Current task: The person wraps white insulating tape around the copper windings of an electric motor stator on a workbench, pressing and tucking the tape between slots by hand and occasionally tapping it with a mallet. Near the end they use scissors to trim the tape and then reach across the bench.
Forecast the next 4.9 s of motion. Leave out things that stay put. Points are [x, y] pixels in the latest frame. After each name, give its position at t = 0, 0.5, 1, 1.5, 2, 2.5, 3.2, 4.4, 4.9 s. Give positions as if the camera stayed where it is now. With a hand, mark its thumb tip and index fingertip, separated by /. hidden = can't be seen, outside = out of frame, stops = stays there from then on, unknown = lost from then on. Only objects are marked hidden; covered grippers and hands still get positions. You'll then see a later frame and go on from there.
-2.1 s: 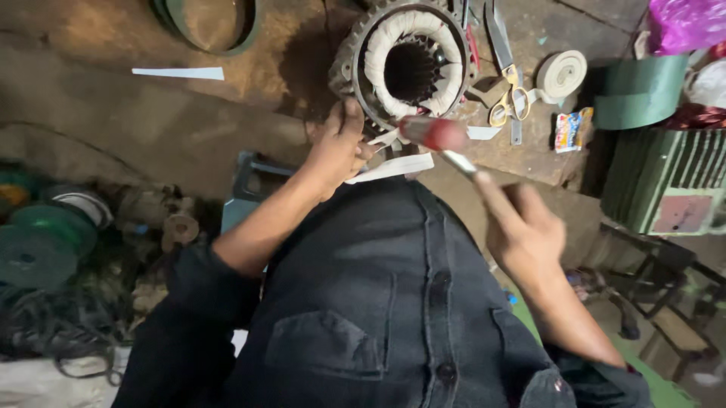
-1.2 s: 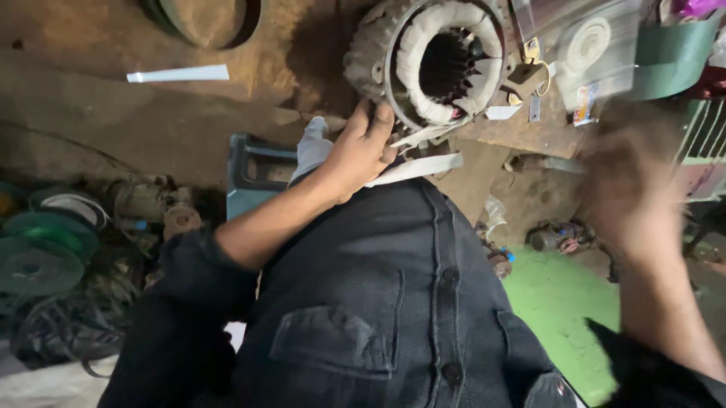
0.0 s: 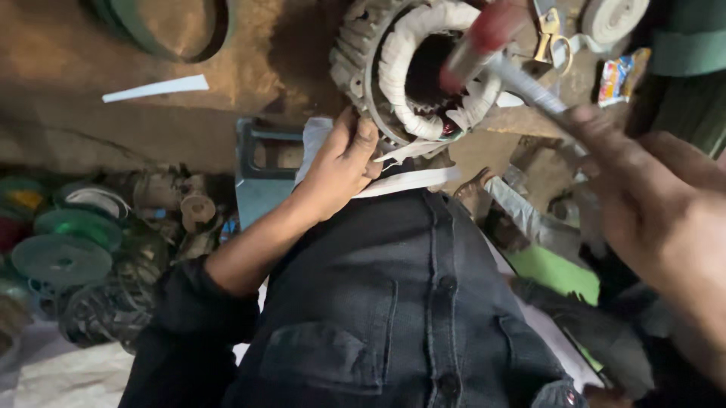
red-headed mallet with metal handle: [528, 88] [627, 20] [557, 25] stops
electric motor stator with taped windings: [422, 68] [431, 52] [432, 63] [432, 63] [432, 63] [432, 63] [429, 53] stops
strip of white insulating tape: [408, 178] [406, 158] [407, 161] [422, 170] [459, 204] [455, 185] [465, 86] [598, 162] [513, 214]
left hand: [371, 121]/[383, 114] [374, 96]/[338, 55] [395, 127]/[356, 93] [414, 178]/[419, 172] [435, 191]/[451, 180] [427, 174]/[443, 156] [425, 111]/[428, 80] [426, 111]/[439, 110] [421, 114]/[444, 106]
right hand: [573, 157]/[551, 107] [605, 111]/[635, 71] [524, 92]/[540, 67] [503, 146]/[495, 137] [464, 238]/[474, 221] [453, 162]/[460, 156] [470, 87]/[482, 77] outside [608, 101]/[618, 85]

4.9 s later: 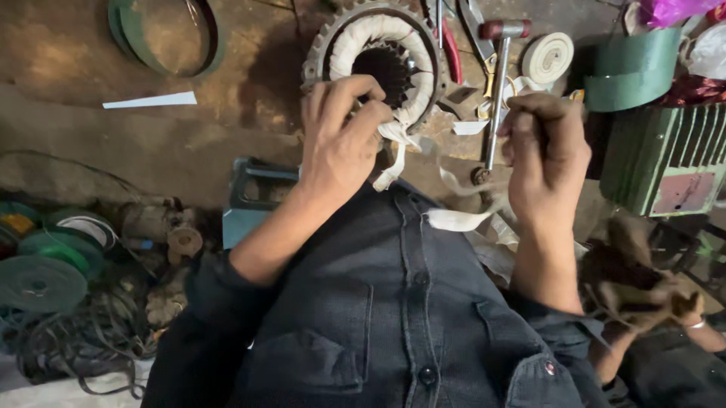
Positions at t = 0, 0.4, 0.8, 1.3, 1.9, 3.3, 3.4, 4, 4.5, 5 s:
strip of white insulating tape: [456, 213] [418, 131] [407, 138] [405, 138] [399, 143] [440, 109] [434, 111] [420, 100] [412, 147] [478, 202]
left hand: [372, 123]/[388, 113] [376, 127]/[392, 113] [387, 132]/[388, 122] [389, 145]/[390, 146] [391, 145]/[391, 136] [399, 99]/[398, 86] [399, 98]/[400, 84] [402, 83]/[388, 83] [397, 130]/[390, 67] [389, 125]/[388, 100]
right hand: [526, 110]/[531, 95] [459, 106]/[447, 86] [445, 105]/[453, 107] [428, 116]/[419, 94] [397, 92]/[383, 76] [460, 135]/[475, 136] [429, 147]/[445, 144] [436, 178]/[426, 166] [426, 189]/[434, 180] [497, 247]/[460, 239]

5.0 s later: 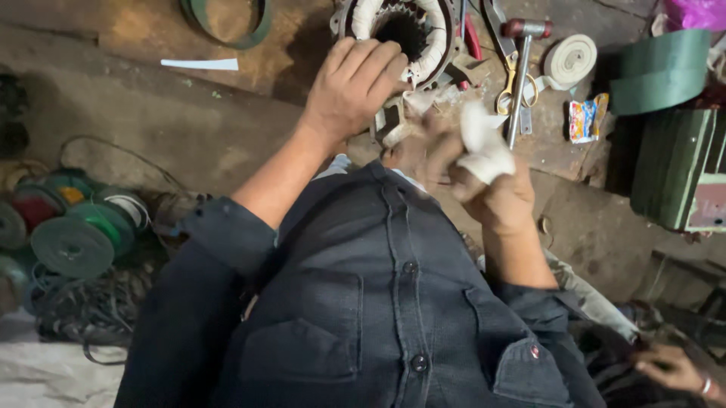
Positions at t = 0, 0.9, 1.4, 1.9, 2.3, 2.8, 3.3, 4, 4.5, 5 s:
red-headed mallet with metal handle: [522, 73] [522, 73] [528, 61] [465, 126] [508, 126] [446, 103] [493, 39] [521, 83] [509, 68] [508, 74]
electric motor stator with taped windings: [397, 36] [401, 40] [398, 37] [401, 50] [402, 56] [401, 60] [396, 62] [395, 42] stops
strip of white insulating tape: [476, 142] [412, 187] [376, 106] [380, 121] [383, 127] [378, 134] [374, 135] [398, 100] [393, 115] [382, 108]
left hand: [401, 84]/[401, 56] [370, 107]/[390, 120] [338, 72]/[359, 93] [357, 90]/[367, 103] [362, 98]/[370, 112] [359, 104]/[368, 118] [355, 106]/[369, 108] [395, 120]/[395, 97] [405, 77]/[408, 64] [412, 72]/[405, 63]
right hand: [493, 184]/[458, 187] [430, 245]/[437, 234] [515, 83]/[535, 43] [476, 171]/[472, 124] [493, 172]/[495, 128] [465, 131]/[463, 102] [473, 93]/[475, 43] [521, 116]/[536, 88] [499, 94]/[508, 71] [514, 130]/[523, 111]

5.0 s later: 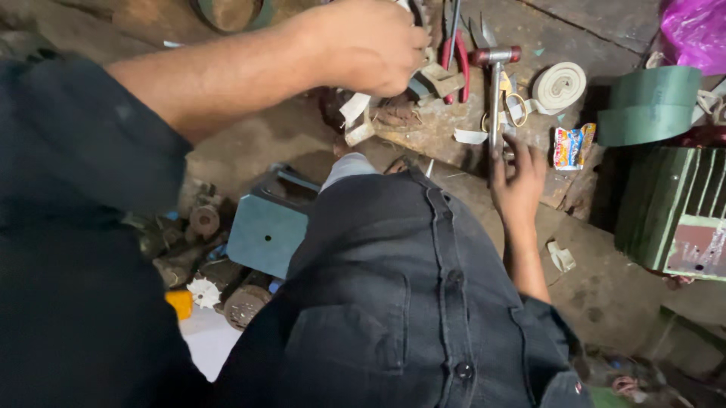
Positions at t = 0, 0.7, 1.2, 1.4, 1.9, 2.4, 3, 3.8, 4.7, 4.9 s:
red-headed mallet with metal handle: [495, 96] [493, 96] [471, 75] stops
electric motor stator with taped windings: [380, 51] [380, 51] [380, 51] [380, 51] [369, 36] [371, 49] [360, 37] [360, 34] [354, 27] [355, 26]
strip of white insulating tape: [355, 109] [377, 77] [376, 59] [366, 36] [357, 42] [370, 93] [371, 93] [368, 101] [379, 94] [383, 97]
left hand: [386, 77]/[380, 67] [377, 49]/[389, 43] [370, 40]/[382, 40] [356, 1]/outside [354, 67]/[346, 53] [364, 120]/[358, 110] [351, 93]/[366, 84] [350, 94]/[359, 91] [353, 107]/[369, 96] [362, 100]/[368, 78]
right hand: [495, 151]/[506, 133] [496, 164]/[504, 148] [405, 126]/[417, 111] [385, 115]/[408, 93] [385, 73]/[421, 48] [388, 118]/[389, 120] [378, 123]/[385, 122] [378, 107]/[388, 99] [392, 103]/[389, 113] [397, 109]/[395, 118]

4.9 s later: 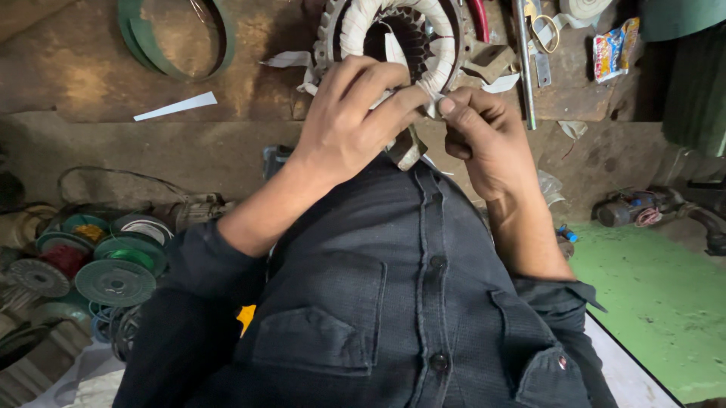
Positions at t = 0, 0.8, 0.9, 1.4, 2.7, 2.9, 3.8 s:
red-headed mallet with metal handle: [523, 42] [523, 42] [523, 42] [523, 42] [523, 42] [502, 7] outside
electric motor stator with taped windings: [392, 45] [390, 45] [391, 44] [397, 48] [366, 35] stops
strip of white insulating tape: [432, 102] [430, 91] [430, 104] [426, 91] [412, 48] [382, 20] [361, 79]
left hand: [413, 117]/[421, 96] [402, 99]/[416, 80] [401, 105]/[420, 87] [403, 125]/[421, 105] [395, 50]/[406, 34] [382, 28]/[389, 24] [348, 84]/[343, 73]
right hand: [448, 105]/[446, 115] [453, 84]/[444, 79] [457, 96]/[444, 91] [458, 111]/[447, 101] [528, 3]/outside [488, 29]/[517, 2] [568, 29]/outside

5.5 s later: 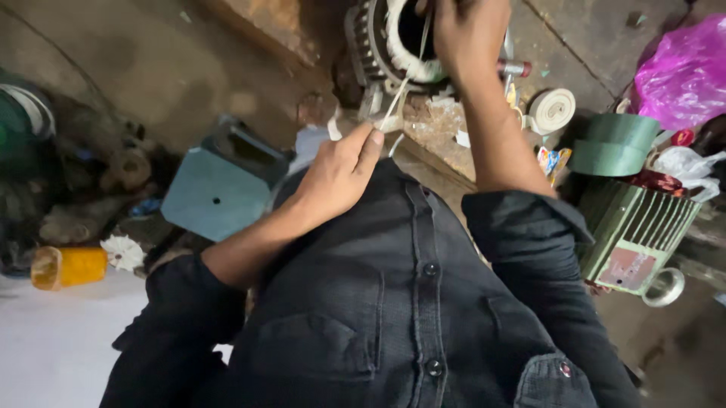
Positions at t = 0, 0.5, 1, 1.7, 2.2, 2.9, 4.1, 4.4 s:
strip of white insulating tape: [399, 96] [412, 79] [403, 93] [437, 133] [426, 177] [397, 114] [420, 85] [417, 86]
left hand: [381, 135]/[377, 133] [408, 108]/[401, 93] [413, 58]/[407, 52] [371, 38]/[397, 17] [413, 83]/[387, 77] [408, 132]/[402, 129] [378, 115]/[390, 104] [342, 92]/[338, 80]
right hand: outside [419, 80]/[426, 71] [433, 102]/[430, 83] [463, 113]/[455, 122] [429, 190]/[432, 183] [418, 126]/[406, 125] [453, 72]/[469, 80] [523, 80]/[526, 86]

